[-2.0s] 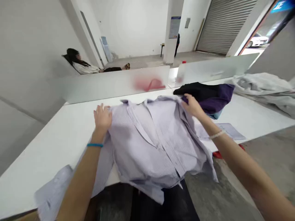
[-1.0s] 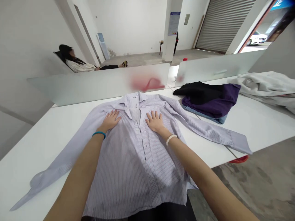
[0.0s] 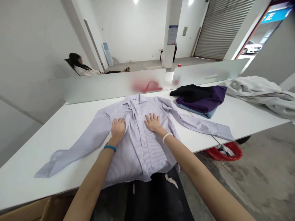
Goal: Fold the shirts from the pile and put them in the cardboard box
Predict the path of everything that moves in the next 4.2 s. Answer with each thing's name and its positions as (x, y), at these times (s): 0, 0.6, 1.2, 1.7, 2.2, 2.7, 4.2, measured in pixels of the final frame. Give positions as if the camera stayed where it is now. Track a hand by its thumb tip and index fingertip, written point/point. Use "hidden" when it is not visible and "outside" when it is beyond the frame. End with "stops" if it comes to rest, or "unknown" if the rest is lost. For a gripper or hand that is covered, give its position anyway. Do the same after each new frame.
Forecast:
left hand: (124, 123)/(126, 120) (135, 130)/(134, 124) (130, 130)/(135, 129) (131, 106)/(134, 104) (135, 106)/(134, 103) (135, 106)/(137, 102) (138, 129)/(140, 121)
right hand: (145, 121)/(146, 116) (132, 113)/(132, 110) (139, 105)/(138, 103) (141, 104)/(137, 102) (143, 97)/(141, 97) (139, 99)/(137, 98) (139, 106)/(135, 101)

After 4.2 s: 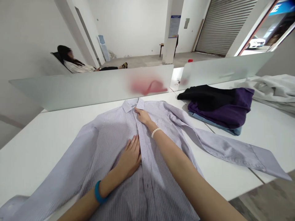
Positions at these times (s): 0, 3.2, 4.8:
lavender striped button-up shirt: (142, 157) (138, 162) (140, 152)
left hand: (139, 150)/(142, 138) (134, 197)/(134, 198) (141, 186)/(141, 168)
right hand: (139, 113)/(134, 107) (134, 116)/(137, 115) (287, 142)/(291, 140)

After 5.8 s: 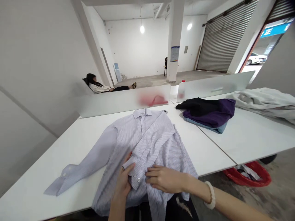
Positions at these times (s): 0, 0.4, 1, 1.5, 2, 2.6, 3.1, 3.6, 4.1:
lavender striped button-up shirt: (144, 152) (144, 151) (143, 151) (144, 150) (146, 153) stops
left hand: (134, 162)/(131, 153) (120, 159)/(115, 151) (128, 164)/(124, 156) (131, 208)/(130, 211) (150, 200)/(151, 195) (150, 183)/(149, 169) (116, 186)/(116, 175) (52, 187)/(51, 190) (56, 185)/(71, 181)
right hand: (152, 186)/(147, 184) (152, 146)/(151, 144) (176, 139)/(172, 136) (192, 196)/(193, 183) (205, 202)/(203, 201) (206, 196)/(198, 190) (223, 205)/(226, 204) (147, 181)/(140, 172) (143, 178)/(140, 163)

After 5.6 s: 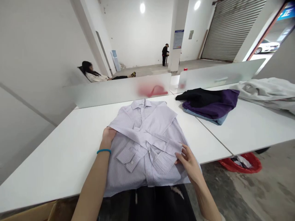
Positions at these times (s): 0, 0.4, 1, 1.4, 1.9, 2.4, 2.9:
right hand: (177, 152)/(178, 144) (183, 157)/(184, 148) (177, 164)/(178, 171) (184, 169)/(176, 161) (179, 178)/(173, 162) stops

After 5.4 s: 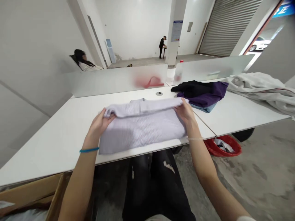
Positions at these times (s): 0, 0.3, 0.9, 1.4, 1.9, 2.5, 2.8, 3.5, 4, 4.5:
lavender striped button-up shirt: (145, 126) (143, 121) (145, 123) (149, 129) (159, 136) (158, 134) (142, 130) (136, 131) (139, 133) (136, 136)
right hand: (180, 100)/(174, 101) (147, 121)/(146, 115) (172, 117)/(174, 111) (186, 135)/(187, 127) (188, 161)/(187, 153) (189, 143)/(193, 141) (147, 132)/(149, 119) (113, 156)/(112, 141) (121, 161)/(114, 147) (134, 170)/(122, 158)

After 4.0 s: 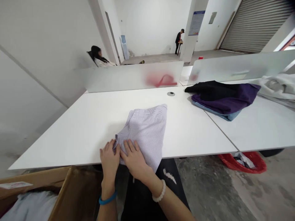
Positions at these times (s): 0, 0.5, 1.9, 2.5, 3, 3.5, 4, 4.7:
lavender striped button-up shirt: (145, 136) (142, 142) hidden hidden hidden outside outside hidden
right hand: (125, 163)/(119, 147) (137, 180)/(126, 165) outside outside outside outside (63, 164)/(49, 165) (208, 138)/(202, 133)

